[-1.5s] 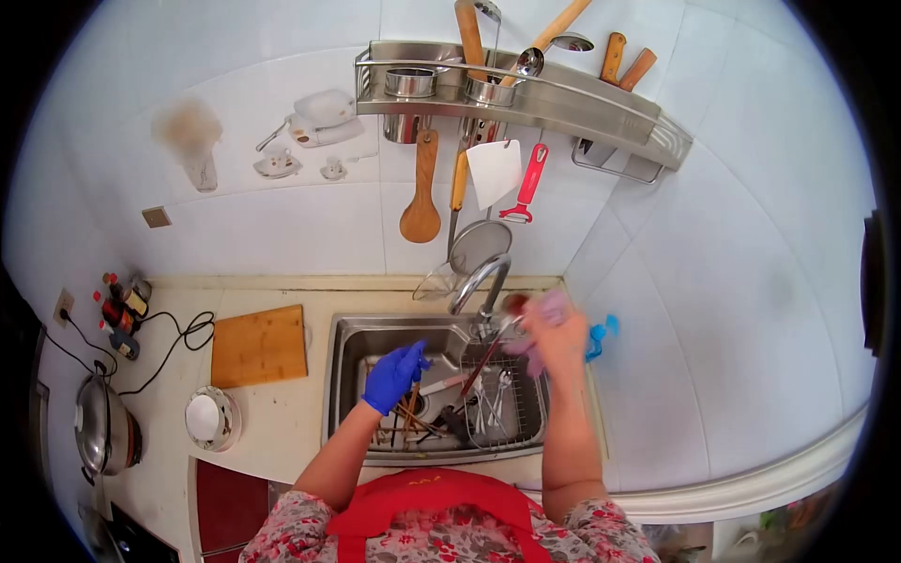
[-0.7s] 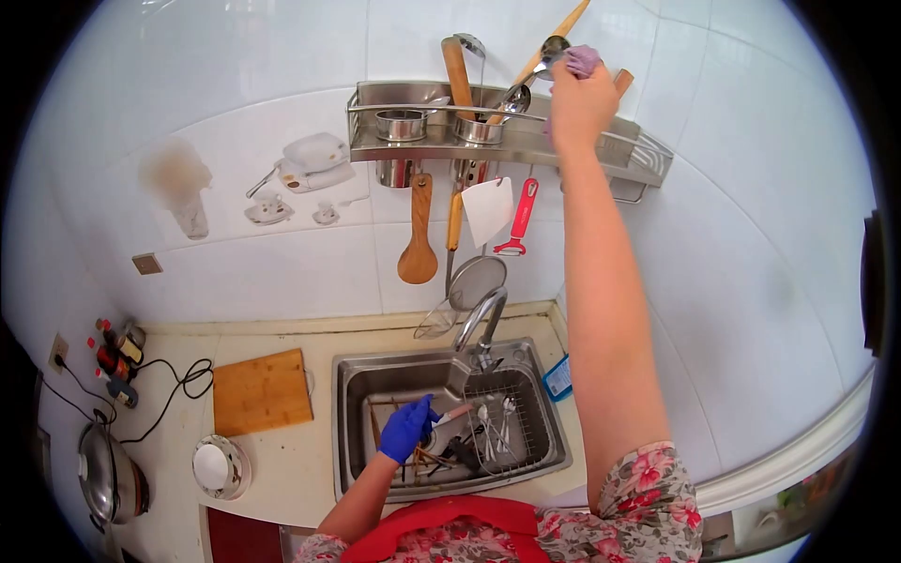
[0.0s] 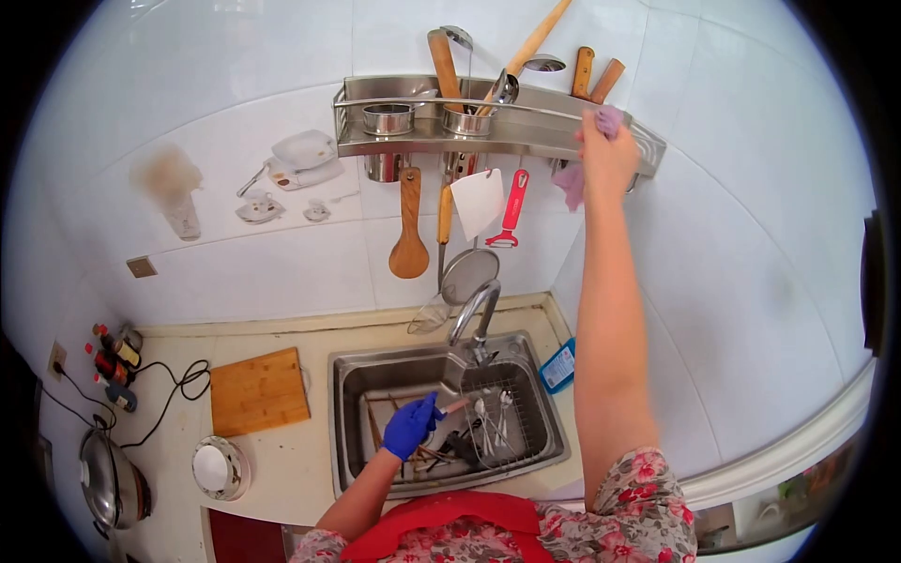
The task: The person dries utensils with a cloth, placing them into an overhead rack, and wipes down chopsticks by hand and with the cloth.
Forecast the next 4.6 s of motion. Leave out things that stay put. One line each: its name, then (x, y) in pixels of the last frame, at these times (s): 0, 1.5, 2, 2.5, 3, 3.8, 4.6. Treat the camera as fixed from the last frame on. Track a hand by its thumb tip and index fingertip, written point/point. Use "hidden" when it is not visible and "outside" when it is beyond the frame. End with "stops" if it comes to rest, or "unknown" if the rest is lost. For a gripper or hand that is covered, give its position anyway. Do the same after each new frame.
purple cloth: (587, 152) (516, 414) (468, 433) (469, 395) (444, 391) (449, 394) (479, 389)
long steel fork: (503, 418) (506, 410) (450, 388) (443, 387) (443, 403) (449, 407) (461, 407)
left hand: (432, 402)/(438, 415) (457, 405)/(458, 411) (453, 395)/(458, 394) (442, 396)/(449, 406) (443, 412)/(445, 410) (452, 416)/(452, 413) (456, 411)/(450, 409)
right hand: (585, 112)/(586, 125) (516, 419)/(522, 423) (452, 419)/(456, 421) (478, 382)/(471, 372) (454, 400)/(450, 391) (459, 402)/(453, 394) (484, 375)/(483, 366)

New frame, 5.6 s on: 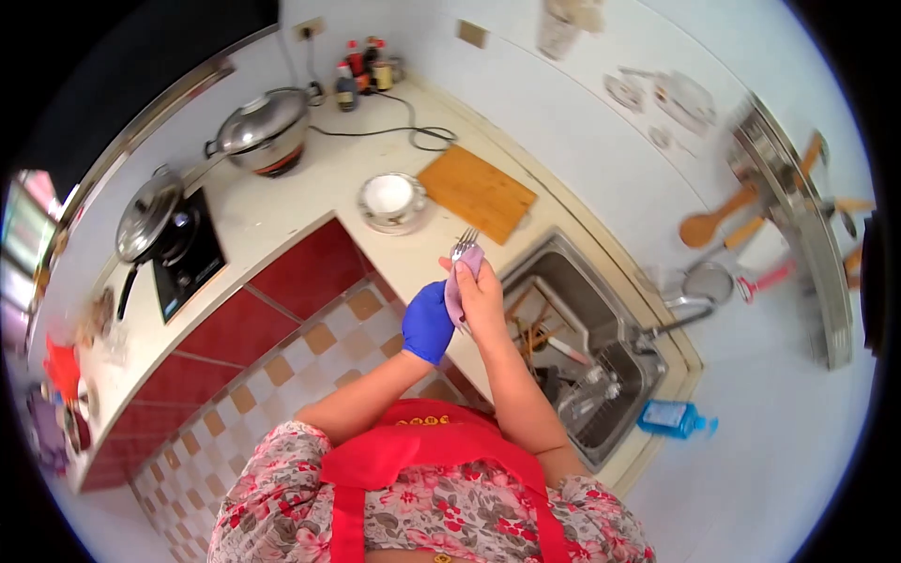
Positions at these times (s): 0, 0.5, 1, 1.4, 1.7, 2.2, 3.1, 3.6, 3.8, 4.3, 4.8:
purple cloth: (460, 281) (273, 330) (236, 461) (249, 466) (238, 463) (243, 444) (235, 450) (229, 449) (226, 447) (181, 411) (315, 303)
long steel fork: (460, 253) (249, 305) (187, 472) (194, 466) (185, 478) (177, 469) (152, 433) (148, 426) (146, 431) (154, 369) (317, 262)
left hand: (456, 297)/(457, 294) (235, 320)/(237, 323) (180, 479)/(172, 463) (190, 464)/(180, 452) (173, 478)/(165, 462) (143, 479)/(146, 457) (168, 440)/(179, 430) (163, 433)/(176, 427) (157, 435)/(168, 428) (187, 404)/(187, 390) (326, 352)/(326, 336)
right hand: (467, 262)/(460, 254) (261, 304)/(256, 310) (217, 460)/(220, 461) (210, 466)/(218, 472) (214, 466)/(222, 469) (220, 444)/(230, 444) (193, 427)/(216, 442) (192, 426)/(211, 441) (190, 426)/(209, 438) (170, 408)/(163, 395) (311, 273)/(307, 270)

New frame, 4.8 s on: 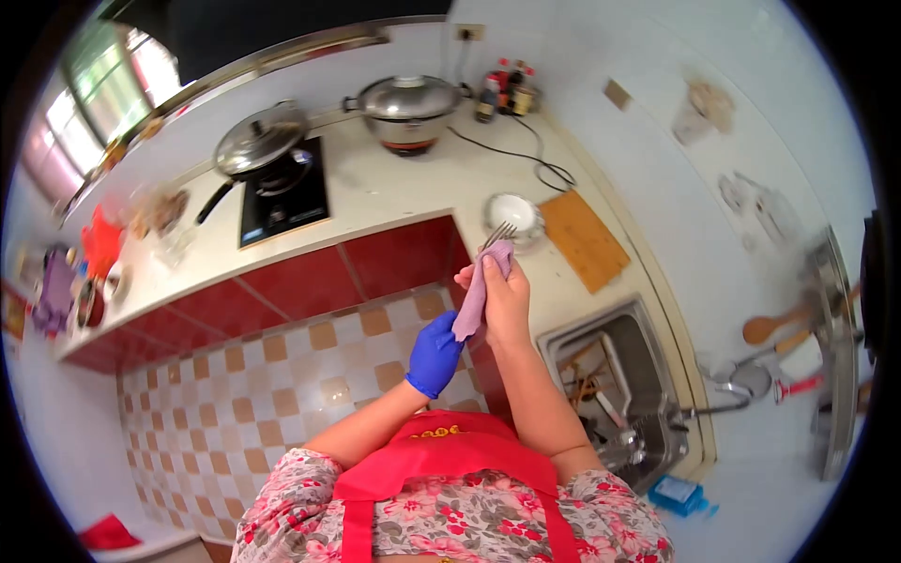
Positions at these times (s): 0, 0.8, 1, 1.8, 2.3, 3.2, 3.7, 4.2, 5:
purple cloth: (480, 286) (702, 385) (702, 390) (716, 411) (727, 426) (864, 330) (848, 351) (658, 457) (609, 449)
long steel fork: (490, 251) (703, 387) (715, 384) (705, 400) (723, 409) hidden hidden hidden hidden
left hand: (460, 334)/(464, 319) (668, 404)/(663, 413) (671, 405)/(668, 413) (676, 404)/(678, 407) (697, 404)/(686, 409) (685, 383)/(674, 394) (685, 388)/(674, 396) (678, 390)/(667, 403) (670, 382)/(660, 395)
right hand: (490, 258)/(481, 254) (720, 370)/(710, 369) (722, 382)/(714, 375) (733, 404)/(727, 402) (741, 413)/(737, 409) unknown

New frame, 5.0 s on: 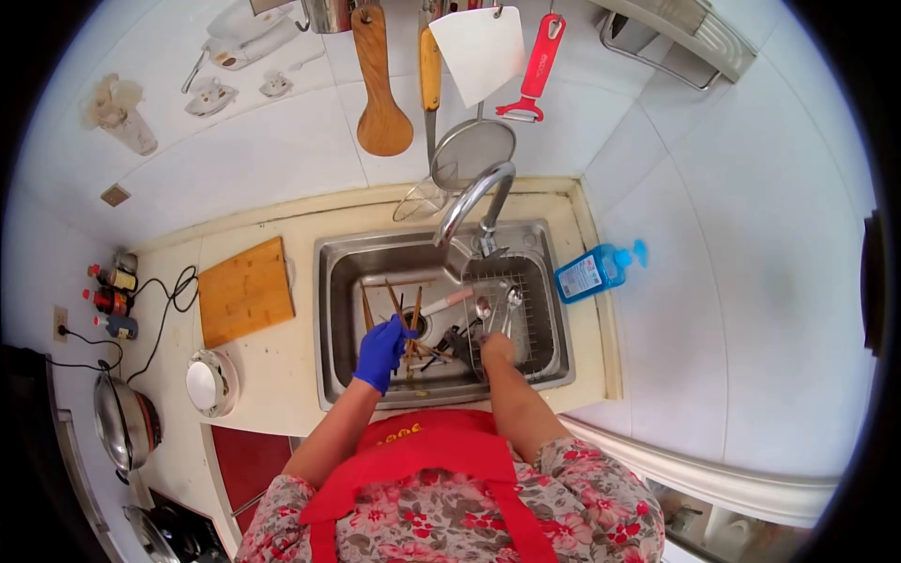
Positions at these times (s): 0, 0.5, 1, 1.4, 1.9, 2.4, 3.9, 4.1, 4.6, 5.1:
purple cloth: (484, 341) (494, 353) (452, 366) (437, 381) (423, 342) (417, 313) (458, 308) (451, 321) (432, 321) (455, 313)
steel soup spoon: (483, 318) (492, 307) (428, 310) (402, 306) (417, 331) (424, 326) (431, 324) (424, 321) (429, 323) (448, 323)
left hand: (397, 317)/(410, 336) (411, 319)/(420, 333) (419, 331)/(424, 331) (396, 326)/(405, 321) (411, 342)/(419, 340) (413, 348)/(422, 336) (421, 351)/(420, 348) (420, 345)/(419, 340) (423, 350)/(423, 349) (432, 357)/(436, 353)
right hand: (488, 342)/(492, 342) (493, 338)/(501, 337) (441, 354)/(447, 345) (422, 362)/(421, 356) (428, 338)/(430, 323) (427, 318)/(423, 313) (465, 278)/(455, 274) (453, 296)/(445, 291) (437, 301)/(424, 302) (480, 279)/(453, 281)

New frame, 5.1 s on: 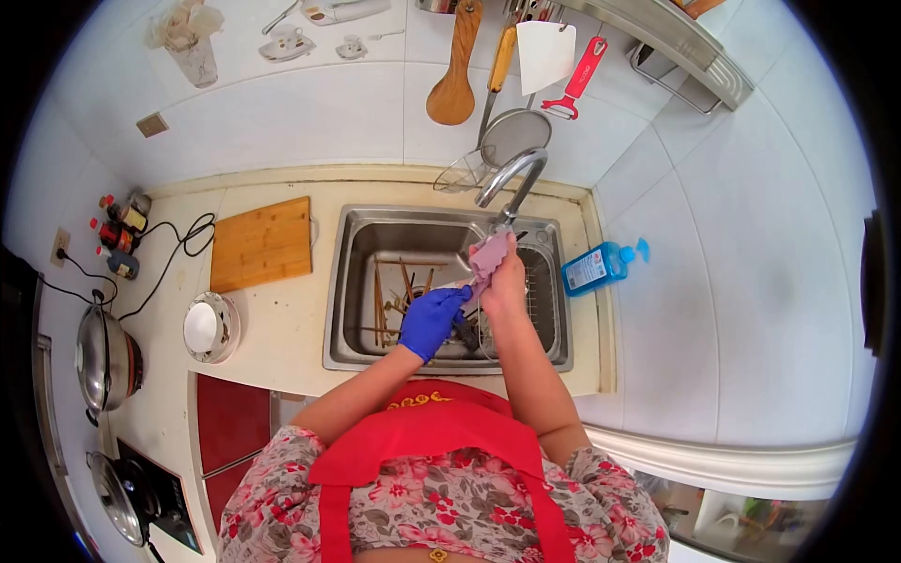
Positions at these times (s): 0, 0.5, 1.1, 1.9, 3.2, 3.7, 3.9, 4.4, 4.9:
purple cloth: (487, 263) (457, 272) (474, 269) (452, 308) (475, 267) (471, 274) (495, 261) (483, 259) (513, 256)
steel soup spoon: (477, 276) (475, 244) (482, 244) (442, 258) (435, 241) (460, 255) (463, 257) (468, 255) (462, 269)
left hand: (466, 296)/(466, 298) (444, 292)/(453, 297) (469, 310)/(473, 316) (434, 228)/(443, 240) (437, 254)/(447, 255) (449, 277)/(455, 273) (453, 280)/(454, 274) (458, 283)/(458, 281) (454, 291)/(459, 284)
right hand: (514, 235)/(489, 236) (463, 268)/(454, 254) (482, 258)/(470, 252) (455, 295)/(446, 295) (484, 259)/(473, 256) (463, 246)/(460, 242) (517, 232)/(496, 234) (471, 255)/(493, 233) (524, 236)/(515, 229)

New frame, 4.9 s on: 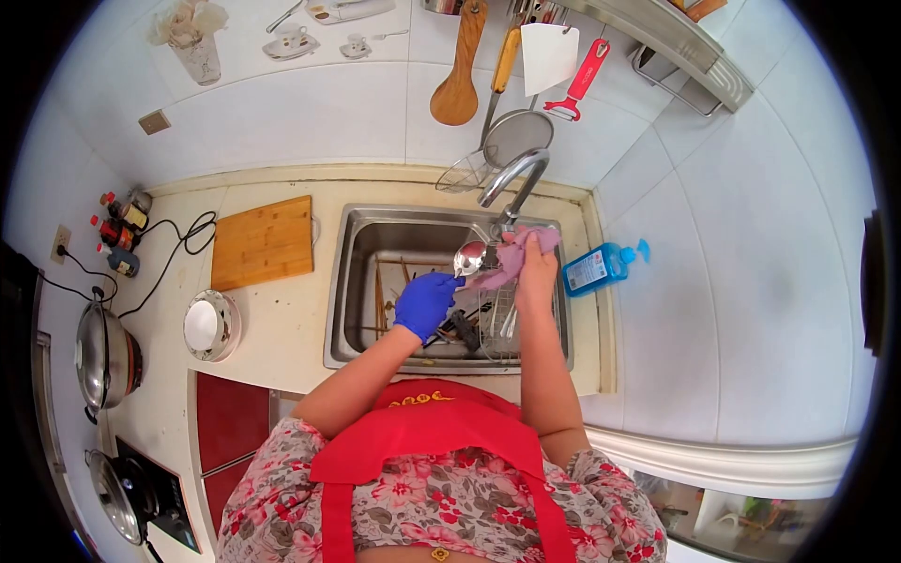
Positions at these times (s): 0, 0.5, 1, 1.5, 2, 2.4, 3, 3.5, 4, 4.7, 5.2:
purple cloth: (515, 255) (493, 275) (550, 255) (625, 220) outside outside (653, 136) (521, 311) (493, 318) (464, 325) (475, 253)
steel soup spoon: (465, 267) (469, 269) (517, 245) (593, 204) outside outside outside hidden hidden hidden hidden
small long-handled spoon: hidden hidden hidden hidden hidden hidden hidden (502, 292) (500, 292) (458, 259) (462, 266)
left hand: (456, 290)/(462, 283) (465, 283)/(468, 285) (442, 281)/(448, 291) (441, 275)/(447, 295) (443, 282)/(450, 301) (437, 276)/(445, 297) (445, 283)/(449, 301) (456, 274)/(460, 275) (455, 267)/(454, 275) (465, 258)/(476, 264) (459, 279)/(466, 284)
right hand: (526, 235)/(517, 228) (486, 257)/(486, 254) (559, 229)/(560, 226) (633, 193)/(632, 192) outside outside (646, 113)/(656, 119) (520, 314)/(522, 318) (491, 320)/(498, 325) (450, 324)/(452, 323) (476, 238)/(478, 217)

